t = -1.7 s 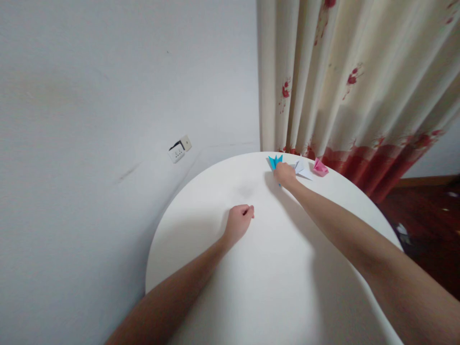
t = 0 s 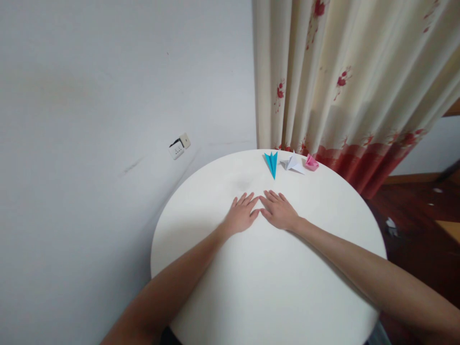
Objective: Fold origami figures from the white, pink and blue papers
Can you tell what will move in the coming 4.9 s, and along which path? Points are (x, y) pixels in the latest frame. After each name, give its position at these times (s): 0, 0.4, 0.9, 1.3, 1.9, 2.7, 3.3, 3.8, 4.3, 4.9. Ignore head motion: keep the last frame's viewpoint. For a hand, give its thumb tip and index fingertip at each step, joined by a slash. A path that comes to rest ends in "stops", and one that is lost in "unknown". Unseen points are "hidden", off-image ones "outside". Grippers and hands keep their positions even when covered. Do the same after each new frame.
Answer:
blue origami paper: (272, 164) (272, 164) (269, 161) (244, 177) (247, 180) (266, 176) (260, 175) (263, 178) (260, 178) (258, 177)
left hand: (258, 211)/(260, 198) (252, 205)/(258, 203) (249, 203)/(255, 203) (249, 194)/(249, 193) (249, 193)/(245, 191) (256, 200)/(254, 195) (244, 190)/(241, 192) (249, 193)/(247, 193) (248, 193)/(246, 195) (240, 192)/(234, 189)
right hand: (262, 210)/(260, 197) (269, 191)/(269, 183) (265, 176)/(268, 173) (259, 192)/(258, 186) (252, 198)/(259, 204) (255, 197)/(259, 196) (257, 193)/(263, 199) (255, 196)/(255, 195) (255, 195)/(254, 194) (262, 190)/(264, 192)

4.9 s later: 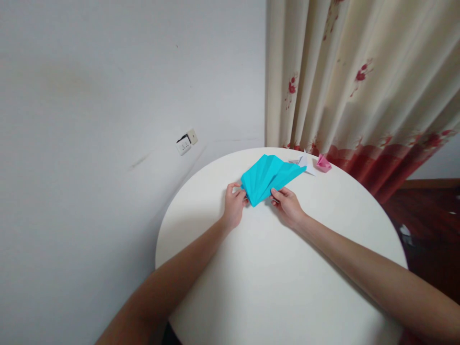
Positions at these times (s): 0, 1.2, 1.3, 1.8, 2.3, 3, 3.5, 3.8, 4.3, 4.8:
blue origami paper: (268, 176) (261, 177) (261, 177) (262, 179) (261, 181) (263, 180) (253, 175) (261, 179) (266, 211) (261, 212)
left hand: (247, 191)/(241, 187) (249, 192)/(246, 184) (250, 193)/(246, 184) (253, 193)/(248, 185) (254, 194)/(248, 186) (252, 194)/(247, 186) (245, 189)/(239, 176) (237, 180)/(236, 178) (238, 179)/(234, 179) (242, 183)/(243, 184)
right hand: (271, 190)/(273, 192) (268, 198)/(263, 200) (267, 199)/(263, 199) (266, 201)/(266, 198) (267, 200)/(264, 198) (266, 194)/(266, 194) (279, 184)/(273, 184) (285, 179)/(285, 180) (294, 169)/(298, 172) (279, 182)/(276, 184)

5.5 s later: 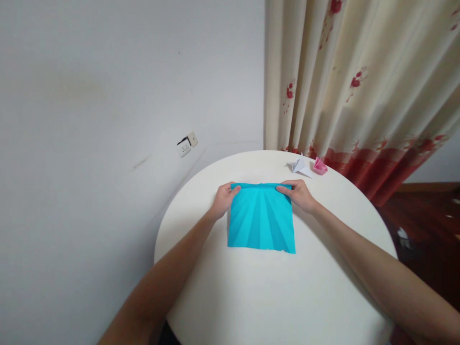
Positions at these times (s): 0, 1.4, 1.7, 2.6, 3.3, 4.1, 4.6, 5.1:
blue origami paper: (261, 217) (265, 246) (265, 246) (267, 246) (259, 223) (261, 218) (259, 207) (259, 207)
left hand: (242, 187)/(243, 189) (257, 208)/(257, 210) (259, 208)/(260, 210) (255, 206)/(252, 211) (243, 192)/(241, 189) (244, 199)/(233, 207) (237, 186)/(236, 195) (234, 186)/(236, 195)
right hand: (277, 188)/(276, 190) (263, 210)/(264, 212) (264, 208)/(263, 209) (265, 204)/(267, 207) (278, 195)/(277, 199) (278, 201)/(286, 206) (280, 187)/(284, 192) (284, 186)/(284, 190)

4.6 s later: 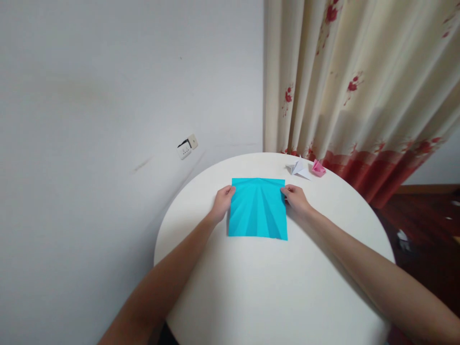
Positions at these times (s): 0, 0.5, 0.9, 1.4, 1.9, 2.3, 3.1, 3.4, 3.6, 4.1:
left hand: (237, 187)/(236, 196) (234, 186)/(235, 196) (236, 187)/(235, 185) (242, 190)/(241, 184) (239, 189)/(237, 180) (241, 190)/(237, 182) (240, 189)/(241, 183) stops
right hand: (279, 188)/(283, 192) (283, 187)/(283, 191) (284, 186)/(285, 185) (280, 185)/(280, 177) (281, 184)/(280, 176) (280, 186)/(279, 179) stops

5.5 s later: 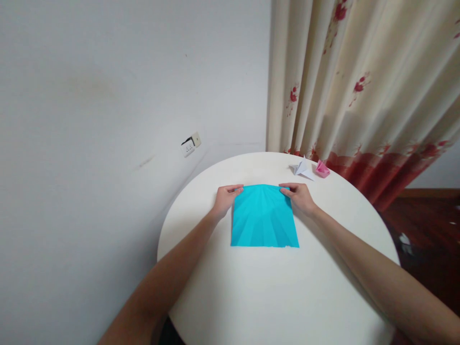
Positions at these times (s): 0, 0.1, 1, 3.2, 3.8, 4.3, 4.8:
blue origami paper: (264, 217) (261, 215) (262, 214) (208, 198) stops
pink origami figure: (323, 170) (323, 170) (323, 170) hidden (267, 188) (268, 197) (265, 198)
left hand: (245, 189)/(244, 186) (244, 188)/(244, 186) (280, 216)/(272, 198) (266, 205)/(272, 207) (263, 197)/(262, 189) (263, 197)/(264, 199) (255, 191)/(255, 195)
right hand: (279, 189)/(278, 186) (280, 189)/(279, 183) (290, 188)/(282, 181) unknown

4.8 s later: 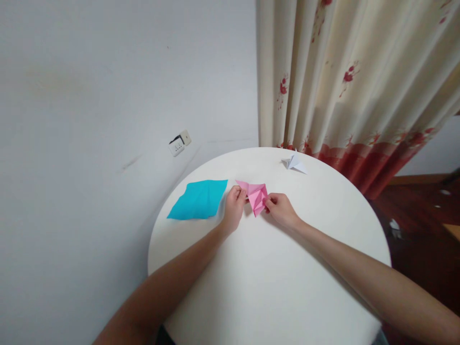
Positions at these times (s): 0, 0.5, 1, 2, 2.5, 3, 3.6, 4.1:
pink origami figure: (256, 196) (263, 199) (256, 196) (252, 196) (244, 190) (246, 202) (253, 204) (255, 199)
left hand: (246, 189)/(247, 193) (260, 201)/(255, 187) (253, 195)/(252, 195) (250, 193)/(249, 196) (240, 185)/(239, 188) (241, 190)/(245, 190) (248, 193)/(251, 192) (250, 192)/(249, 191)
right hand: (265, 199)/(265, 209) (270, 200)/(270, 208) (263, 199)/(261, 199) (262, 203)/(258, 205) (268, 202)/(263, 204) (269, 212)/(258, 216) (255, 208)/(255, 208) (256, 204)/(259, 212)

